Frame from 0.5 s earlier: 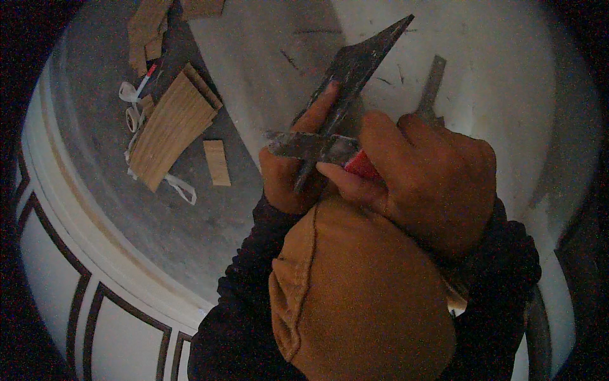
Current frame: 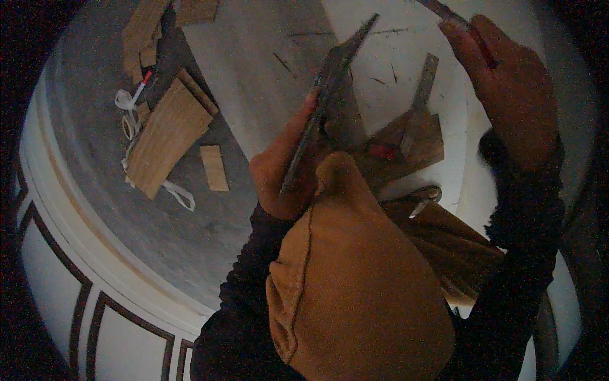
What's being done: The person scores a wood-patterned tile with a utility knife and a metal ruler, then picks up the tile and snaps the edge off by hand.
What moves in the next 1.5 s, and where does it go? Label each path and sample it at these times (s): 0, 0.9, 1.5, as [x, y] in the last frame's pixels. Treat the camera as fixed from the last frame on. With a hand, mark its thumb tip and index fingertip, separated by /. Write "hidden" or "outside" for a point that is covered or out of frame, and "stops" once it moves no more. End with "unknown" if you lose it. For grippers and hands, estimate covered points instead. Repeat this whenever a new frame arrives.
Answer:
dark-backed tile piece: [330, 86] [386, 65] [369, 65]
red utility knife: [466, 29] [394, 177] [386, 167]
left hand: [319, 138]/[311, 100] [389, 142]/[356, 72] [355, 130]/[345, 73]
right hand: [448, 38]/[478, 46] [390, 203]/[423, 162] [381, 191]/[420, 163]

